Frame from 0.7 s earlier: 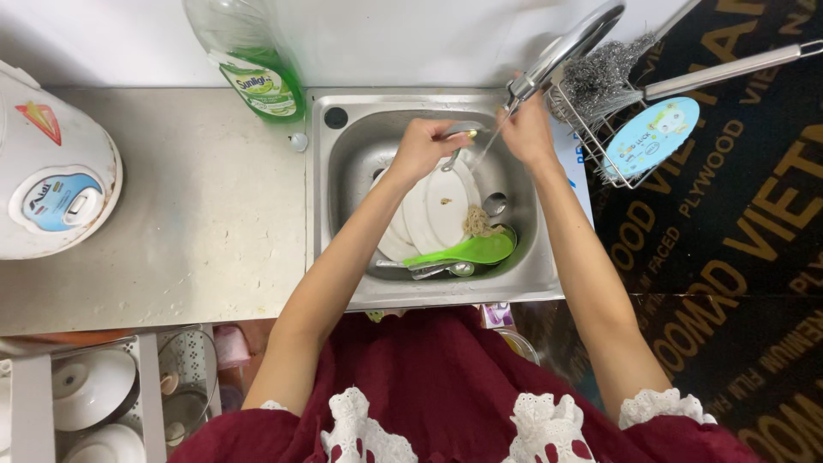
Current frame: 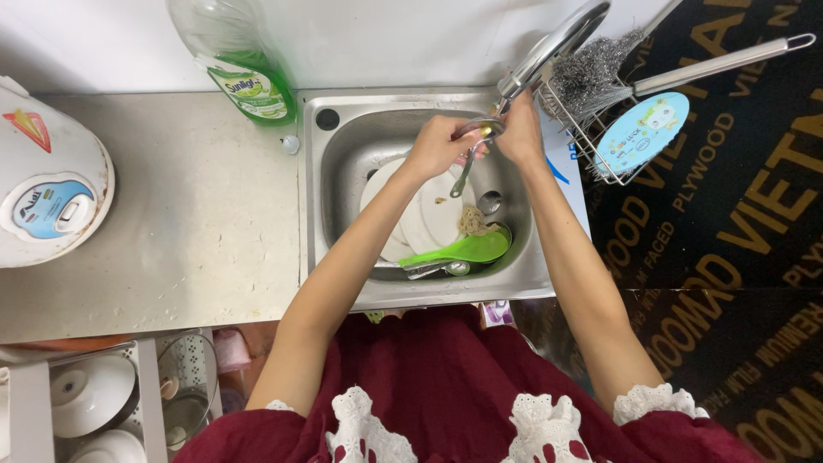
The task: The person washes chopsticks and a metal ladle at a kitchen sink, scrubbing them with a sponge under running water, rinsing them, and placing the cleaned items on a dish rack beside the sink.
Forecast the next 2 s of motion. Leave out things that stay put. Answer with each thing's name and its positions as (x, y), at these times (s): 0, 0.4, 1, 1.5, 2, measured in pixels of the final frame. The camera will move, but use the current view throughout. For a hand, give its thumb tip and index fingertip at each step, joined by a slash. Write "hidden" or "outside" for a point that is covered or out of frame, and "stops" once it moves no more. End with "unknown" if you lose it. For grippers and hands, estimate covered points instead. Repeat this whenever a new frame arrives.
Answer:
metal ladle: (473, 147) (445, 143) (434, 144) (410, 167) (379, 191)
chrome faucet handle: (505, 109) (491, 117) stops
left hand: (478, 134)/(484, 138) (452, 133)/(452, 136) (423, 171)/(405, 127) (405, 226)/(382, 189) (401, 188)/(378, 163)
right hand: (493, 114)/(511, 75) (488, 142)/(507, 110) (422, 170)/(417, 165) (406, 193)/(400, 185) (399, 214)/(396, 204)

